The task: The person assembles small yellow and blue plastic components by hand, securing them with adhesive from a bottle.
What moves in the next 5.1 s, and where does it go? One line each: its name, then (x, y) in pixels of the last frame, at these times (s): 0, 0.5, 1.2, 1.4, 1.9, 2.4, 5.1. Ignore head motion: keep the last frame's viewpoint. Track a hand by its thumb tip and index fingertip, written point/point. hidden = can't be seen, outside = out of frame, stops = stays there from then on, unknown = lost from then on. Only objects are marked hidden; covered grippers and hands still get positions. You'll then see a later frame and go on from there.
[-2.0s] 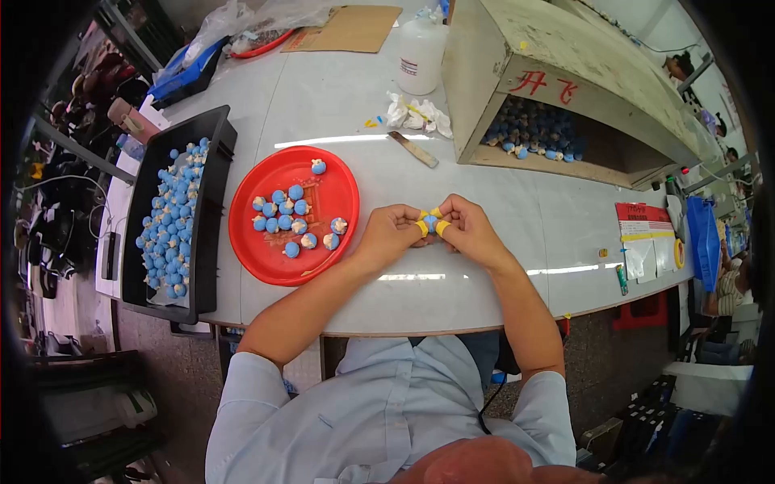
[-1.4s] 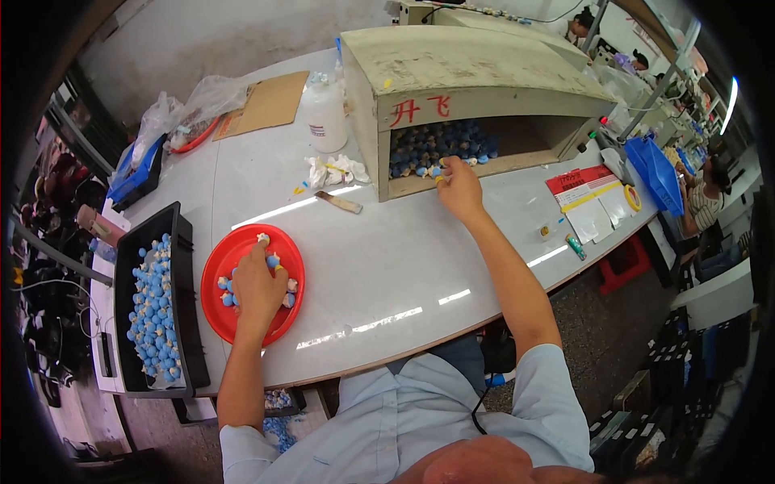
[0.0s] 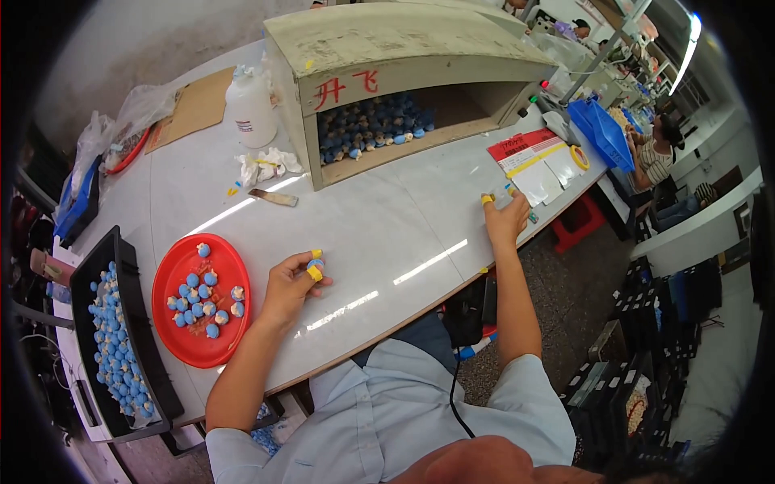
small glue bottle with blue nozzle: (501, 202) (372, 230) (367, 277) (364, 277) (363, 282) (363, 284) (504, 207)
small blue plastic toy piece: (316, 265) (327, 268) (334, 282) (336, 283) (331, 281) (330, 281) (327, 273)
left hand: (321, 264)/(320, 254) (324, 268)/(325, 258) (333, 285)/(337, 274) (334, 286)/(338, 274) (329, 280)/(334, 271) (329, 280)/(333, 271) (326, 274)/(328, 268)
right hand: (491, 199)/(515, 193) (367, 239)/(369, 220) (360, 280)/(362, 265) (356, 282)/(358, 266) (356, 284)/(358, 271) (355, 286)/(358, 273) (489, 199)/(498, 193)

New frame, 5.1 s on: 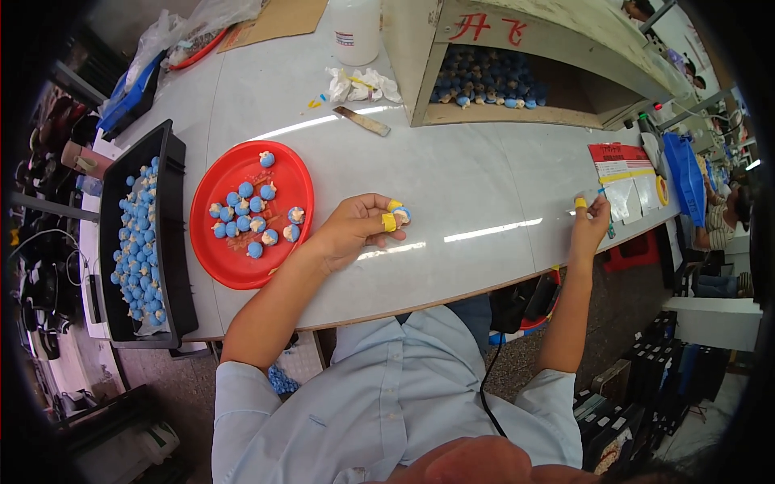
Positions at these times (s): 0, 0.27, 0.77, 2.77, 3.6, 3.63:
small blue plastic toy piece: (401, 217) (400, 214) (395, 211) (393, 194) (401, 195) (402, 195)
left hand: (401, 218)/(403, 212) (399, 217)/(401, 207) (396, 214)/(395, 203) (391, 196)/(387, 185) (392, 195)/(397, 190) (393, 195)/(397, 190)
right hand: (578, 196)/(587, 193) (592, 202)/(603, 203) (529, 137)/(531, 126) (409, 198)/(399, 178) (411, 197)/(406, 181) (411, 197)/(405, 181)

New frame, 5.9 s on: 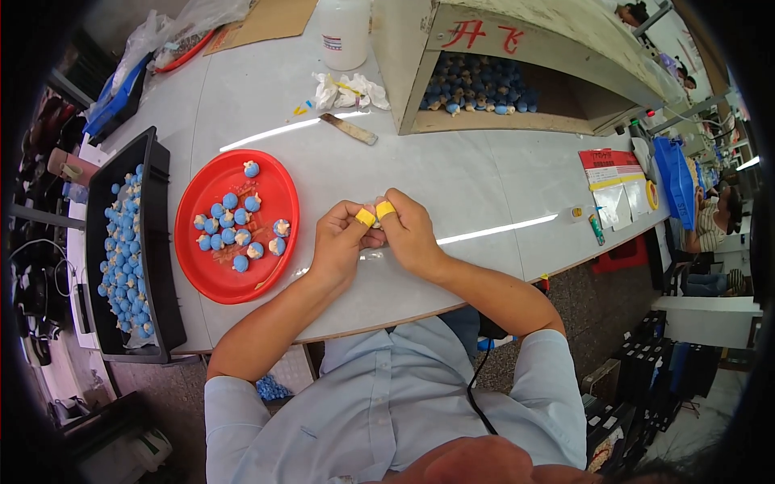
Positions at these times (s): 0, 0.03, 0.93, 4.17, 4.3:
small blue plastic toy piece: (375, 221) (375, 222) (374, 196) (376, 211) (374, 212)
left hand: (370, 209)/(372, 214) (370, 209)/(373, 214) (359, 192)/(361, 192) (369, 214)/(374, 205) (369, 215)/(372, 205)
right hand: (384, 204)/(392, 215) (384, 204)/(392, 215) (384, 198)/(380, 190) (386, 213)/(384, 206) (385, 213)/(383, 206)

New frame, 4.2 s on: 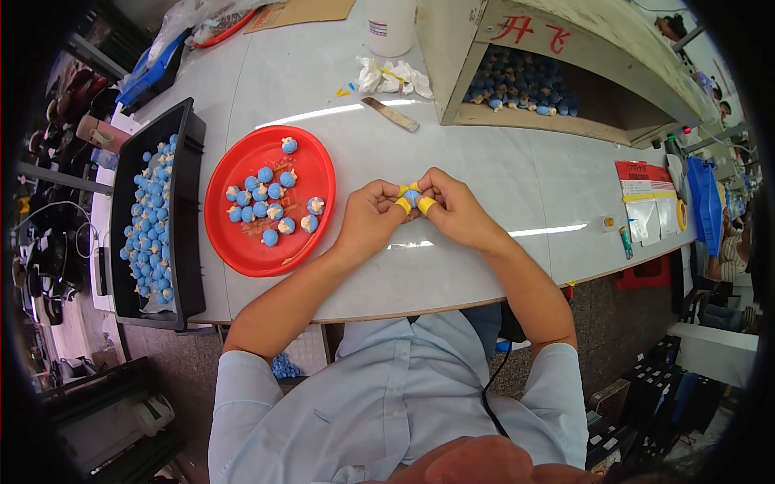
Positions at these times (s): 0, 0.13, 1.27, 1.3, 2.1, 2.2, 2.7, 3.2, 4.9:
left hand: (405, 201)/(410, 193) (404, 201)/(408, 193) (406, 199)/(405, 191) (406, 199)/(405, 191) (401, 195)/(404, 186) (401, 194)/(406, 186) (401, 189)/(406, 182) (386, 180)/(382, 161) (427, 209)/(432, 203)
right hand: (421, 202)/(420, 195) (421, 201)/(420, 194) (423, 201)/(420, 194) (423, 201)/(420, 194) (423, 196)/(419, 190) (423, 195)/(418, 190) (424, 192)/(420, 194) (449, 162)/(445, 155) (607, 222)/(629, 230)

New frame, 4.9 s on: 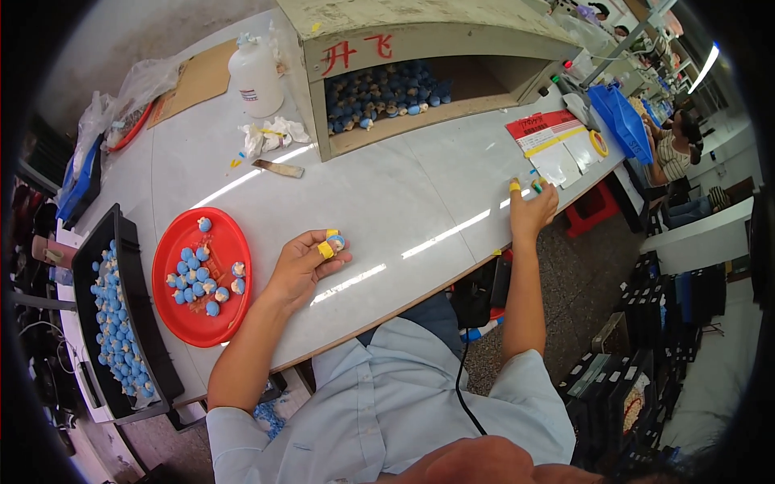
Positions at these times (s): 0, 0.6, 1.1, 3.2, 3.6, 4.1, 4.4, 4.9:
small glue bottle with blue nozzle: (528, 191) (386, 247) (380, 262) (379, 270) stops
small blue plastic toy piece: (337, 243) (345, 256) stops
left hand: (333, 242)/(338, 234) (343, 256)/(346, 245) (350, 266)/(354, 254) (348, 260)/(350, 252) (347, 259)/(350, 251) unknown
right hand: (518, 183)/(543, 181) (383, 251)/(384, 231) (385, 264)/(385, 249) (377, 273)/(380, 260) stops

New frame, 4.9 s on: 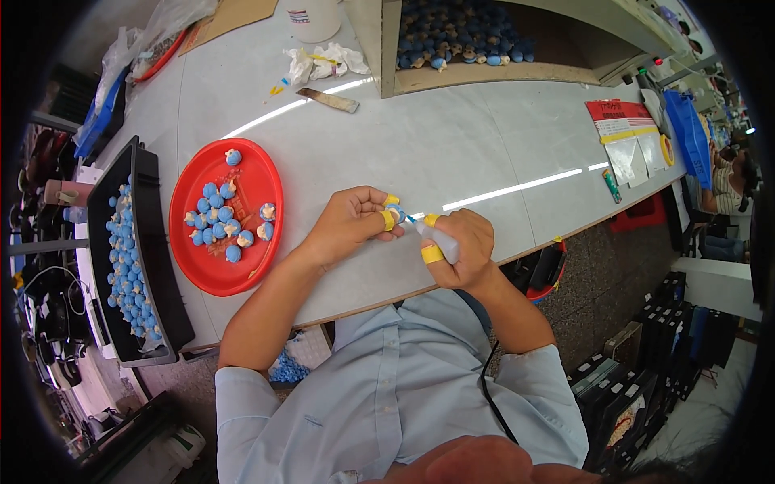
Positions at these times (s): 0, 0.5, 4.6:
small blue plastic toy piece: (395, 214) (396, 214) (390, 176)
left hand: (395, 214)/(399, 205) (396, 214)/(400, 204) (377, 176)/(384, 170)

